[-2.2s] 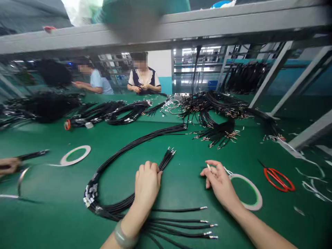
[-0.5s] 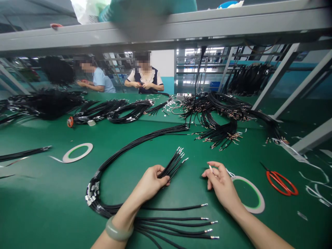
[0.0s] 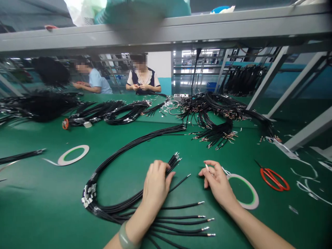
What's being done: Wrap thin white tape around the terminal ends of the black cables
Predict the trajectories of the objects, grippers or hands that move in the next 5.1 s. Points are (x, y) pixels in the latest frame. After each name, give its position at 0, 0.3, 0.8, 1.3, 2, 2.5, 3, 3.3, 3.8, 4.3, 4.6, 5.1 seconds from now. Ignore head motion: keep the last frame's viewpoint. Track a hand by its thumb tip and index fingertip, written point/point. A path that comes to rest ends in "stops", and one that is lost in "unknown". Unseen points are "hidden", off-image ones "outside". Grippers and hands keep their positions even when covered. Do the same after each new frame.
single black cable: (177, 184) (189, 182) (184, 183) (189, 183) (188, 186) (183, 183) (183, 183) (182, 182) (180, 180) (179, 180) (179, 176) (187, 179)
thin white tape strip: (207, 168) (206, 168) (194, 171) (198, 174) (201, 177) (197, 179) (193, 184) (192, 183) (191, 183) (190, 183) (193, 180) (194, 181)
left hand: (173, 173)/(172, 170) (185, 184)/(186, 190) (190, 182)/(186, 192) (190, 183)/(187, 194) (192, 185)/(190, 186) (190, 182)/(187, 177) (194, 183)/(194, 187) (193, 183)/(193, 188) (190, 181)/(190, 183) (188, 181)/(190, 186) (184, 177)/(184, 172) (189, 183)/(191, 181)
right hand: (205, 168)/(205, 164) (204, 168)/(204, 164) (188, 178)/(192, 167) (190, 184)/(196, 170) (191, 185)/(199, 170) (197, 180)/(195, 174) (194, 185)/(187, 179) (194, 187)/(187, 178) (194, 188)/(187, 175) (193, 187)/(188, 186) (196, 181)/(193, 187) (196, 182)/(194, 187)

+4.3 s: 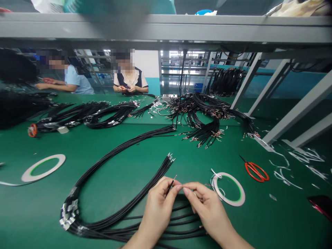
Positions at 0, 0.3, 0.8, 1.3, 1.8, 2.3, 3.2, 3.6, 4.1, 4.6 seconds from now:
single black cable: (171, 185) (171, 181) (180, 183) (183, 185) (186, 185) (187, 184) (187, 184) (187, 184) (188, 184) (183, 183)
thin white tape strip: (183, 187) (185, 183) (186, 184) (187, 185) (189, 185) (189, 184) (190, 183) (190, 183) (190, 184) (185, 183)
left hand: (180, 185)/(182, 190) (177, 181)/(176, 176) (181, 187)/(183, 184) (183, 192)/(182, 186) (182, 195)/(189, 189) (182, 197)/(190, 187) (182, 197)/(189, 185) (182, 197)/(189, 186) (182, 197)/(190, 183) (184, 186)/(185, 182)
right hand: (186, 190)/(180, 189) (188, 184)/(185, 190) (189, 185)/(186, 190) (189, 185)/(186, 189) (190, 185)/(188, 191) (191, 185)/(189, 193) (191, 185)/(188, 192) (191, 185)/(189, 192) (191, 185)/(189, 192) (187, 187)/(182, 189)

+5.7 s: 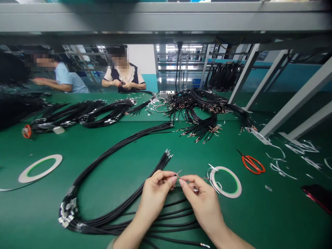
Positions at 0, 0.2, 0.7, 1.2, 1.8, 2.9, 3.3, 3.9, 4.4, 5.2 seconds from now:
single black cable: (176, 176) (176, 176) (176, 177) (177, 178) (177, 177) (176, 181) (176, 181) (180, 180) (178, 182) (181, 184)
thin white tape strip: (179, 178) (180, 179) (180, 178) (180, 178) (180, 178) (178, 179) (178, 179) (189, 169) stops
left hand: (178, 178)/(177, 176) (178, 178)/(177, 177) (179, 177)/(178, 182) (180, 179)/(180, 186) (180, 180)/(178, 180) (179, 181)/(179, 188) (179, 182)/(179, 189) (184, 184)/(183, 183) (181, 185)/(183, 187) (183, 184)/(182, 192)
right hand: (182, 182)/(180, 183) (182, 181)/(180, 184) (183, 179)/(182, 184) (183, 178)/(181, 184) (182, 178)/(181, 183) (180, 179)/(179, 184) (180, 179)/(179, 183) (191, 169)/(188, 169) (186, 175)/(190, 165) (184, 177)/(189, 165)

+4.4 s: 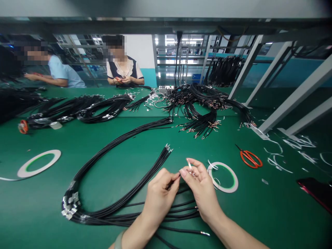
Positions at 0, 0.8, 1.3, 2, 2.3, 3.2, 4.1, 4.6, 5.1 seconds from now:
single black cable: (176, 176) (180, 178) (180, 176) (182, 177) (130, 211) hidden hidden hidden hidden
thin white tape strip: (189, 165) (189, 165) (191, 162) (196, 159) (193, 162) (178, 176) (177, 174) (176, 173) (187, 184)
left hand: (179, 179)/(182, 181) (182, 178)/(181, 186) (183, 177)/(182, 179) (181, 178)/(186, 179) (194, 246)/(200, 239) (177, 174)/(174, 168) (171, 173)/(174, 174) (179, 175)/(173, 173) (185, 188)/(178, 171)
right hand: (184, 169)/(188, 160) (182, 171)/(187, 159) (193, 165)/(190, 158) (194, 163)/(194, 155) (194, 161)/(191, 157) (180, 176)/(175, 164) (180, 177)/(174, 165) (181, 175)/(175, 175) (193, 159)/(188, 161)

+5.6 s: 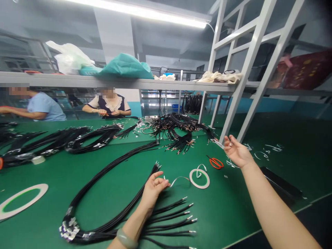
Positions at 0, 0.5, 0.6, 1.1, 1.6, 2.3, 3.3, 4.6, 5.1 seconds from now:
left hand: (169, 180)/(163, 173) (167, 178)/(161, 172) (167, 179)/(161, 172) (173, 184)/(167, 176) (174, 183)/(166, 182) (170, 184)/(172, 183) (170, 184)/(170, 179) (148, 188)/(146, 192) (150, 186)/(150, 186)
right hand: (228, 136)/(225, 137) (204, 159)/(203, 157) (204, 157)/(205, 155) (197, 156)/(195, 152) (173, 189)/(167, 180) (174, 188)/(168, 178) (172, 184)/(171, 188) (173, 178)/(173, 184) (173, 178)/(173, 184)

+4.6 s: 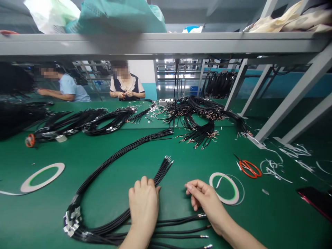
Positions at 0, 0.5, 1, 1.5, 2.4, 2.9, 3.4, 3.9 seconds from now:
thin white tape strip: (187, 185) (187, 185) (187, 184) (188, 182) (197, 174) (195, 176) stops
single black cable: hidden hidden (169, 171) (170, 171) (179, 178) (186, 184) (185, 189) (185, 182)
left hand: (156, 185)/(153, 189) (158, 184)/(159, 182) (161, 180)/(162, 184) (164, 178)/(165, 181) (173, 182)/(176, 185) (187, 187)/(187, 189) (187, 189)/(187, 194) (185, 187)/(186, 182)
right hand: (188, 183)/(187, 188) (188, 184)/(186, 189) (188, 182)/(186, 188) (190, 180)/(188, 185) (198, 174)/(195, 175) (193, 179)/(193, 174) (187, 185)/(191, 176) (200, 177)/(196, 177)

